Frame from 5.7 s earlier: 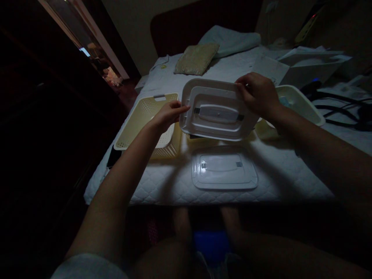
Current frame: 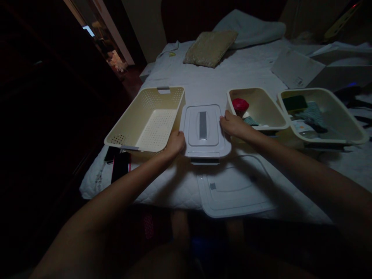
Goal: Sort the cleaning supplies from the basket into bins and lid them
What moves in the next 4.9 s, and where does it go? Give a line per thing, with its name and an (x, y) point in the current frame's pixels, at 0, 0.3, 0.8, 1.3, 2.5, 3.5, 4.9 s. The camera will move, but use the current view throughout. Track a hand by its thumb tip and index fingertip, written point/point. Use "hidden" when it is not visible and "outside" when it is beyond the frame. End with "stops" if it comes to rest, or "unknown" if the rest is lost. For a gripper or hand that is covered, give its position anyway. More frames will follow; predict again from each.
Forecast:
small cream bin with gray latches: (205, 162) (204, 161) (204, 162) (201, 161) (197, 160) (214, 157) (211, 164)
left hand: (181, 132)/(185, 135) (180, 133)/(183, 135) (181, 132)/(185, 136) (180, 132)/(183, 134) (180, 132)/(183, 135) (210, 163)/(216, 143) (205, 167)/(214, 147)
right hand: (220, 117)/(221, 117) (222, 118)/(221, 117) (225, 125)/(225, 114) (200, 152)/(205, 144) (200, 165)/(205, 157) (220, 118)/(221, 127) (196, 107)/(200, 107)

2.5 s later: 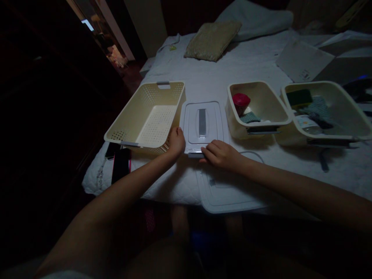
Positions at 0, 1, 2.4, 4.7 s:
small white lid with gray handle: (203, 126) (204, 123) (206, 128) (203, 102)
small cream bin with gray latches: (196, 157) (213, 153) (211, 161) (205, 132)
left hand: (179, 128)/(182, 131) (209, 160)/(216, 139) (204, 163)/(214, 143) unknown
right hand: (200, 161)/(205, 154) (220, 114)/(221, 123) (196, 103)/(200, 102) (222, 98)/(221, 94)

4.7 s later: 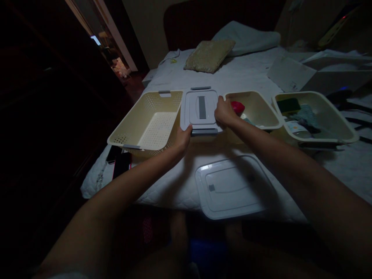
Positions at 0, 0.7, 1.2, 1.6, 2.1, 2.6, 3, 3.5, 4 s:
small white lid with gray handle: (201, 109) (198, 113) (191, 110) stops
small cream bin with gray latches: (204, 137) (200, 137) (191, 134) (192, 135) (201, 135) stops
medium white lid with gray handle: (232, 185) (232, 185) (232, 185) (232, 185) (233, 188) (234, 187) (230, 176) (229, 168) (232, 149)
right hand: (219, 106)/(218, 102) (214, 114)/(210, 113) (206, 113)/(201, 112) (205, 114)/(203, 110) (225, 162)/(224, 162) (227, 160)/(228, 162) (226, 152)/(227, 154) (228, 146)/(227, 145) (240, 128)/(237, 127)

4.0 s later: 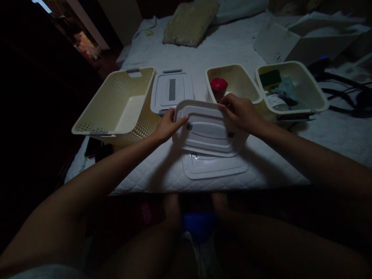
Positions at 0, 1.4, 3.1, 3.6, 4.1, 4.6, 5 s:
medium white lid with gray handle: (210, 128) (244, 82) (236, 84) (223, 91) (225, 95) (221, 100) (220, 98)
medium cream bin with gray latches: (232, 88) (232, 88) (217, 122) (220, 124) (220, 127) (218, 129) (218, 130)
left hand: (188, 118)/(184, 115) (225, 113)/(230, 99) (201, 101)/(204, 109) (202, 106)/(203, 113) (207, 108)/(204, 116) (207, 109)/(204, 114) (205, 110)/(204, 117)
right hand: (220, 106)/(218, 105) (266, 73)/(261, 67) (261, 67)/(253, 71) (241, 77)/(243, 78) unknown

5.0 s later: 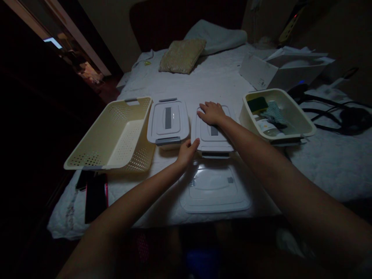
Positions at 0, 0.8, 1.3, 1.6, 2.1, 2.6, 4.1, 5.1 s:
left hand: (201, 138)/(200, 144) (206, 158)/(211, 142) (200, 155)/(207, 147) (201, 159)/(207, 149) (201, 160)/(206, 151) (202, 158)/(205, 152) (215, 126)/(212, 116) (216, 126)/(213, 116)
right hand: (198, 112)/(200, 105) (205, 123)/(202, 118) (219, 156)/(214, 149) (222, 154)/(217, 152) (220, 159)/(218, 152) (217, 158)/(217, 153) (209, 100)/(211, 99) (207, 105)/(212, 106)

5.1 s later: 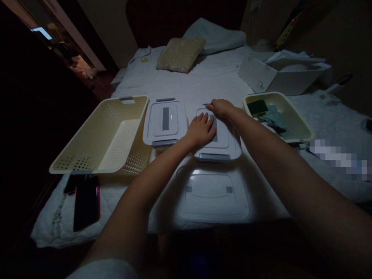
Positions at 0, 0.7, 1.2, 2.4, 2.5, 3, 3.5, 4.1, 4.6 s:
medium white lid with gray handle: (215, 133) (214, 132) (213, 130) (213, 127) (213, 127) (213, 127) (217, 122) (209, 114) (209, 114)
medium cream bin with gray latches: (215, 160) (214, 160) (211, 158) (214, 157) (214, 157) (214, 157) (220, 153) (214, 142) (213, 142)
left hand: (216, 129)/(212, 118) (214, 129)/(212, 118) (211, 127)/(209, 125) (193, 181)/(191, 167) (195, 178)/(190, 168) (197, 172)/(192, 161) (206, 145)/(204, 143) (202, 135)/(200, 137) (201, 145)/(199, 147)
right hand: (206, 106)/(211, 107) (208, 108)/(212, 107) (216, 113)/(213, 112) (222, 198)/(213, 182) (223, 199)/(214, 183) (234, 141)/(233, 143) (236, 127)/(233, 126) (228, 118)/(227, 120) unknown

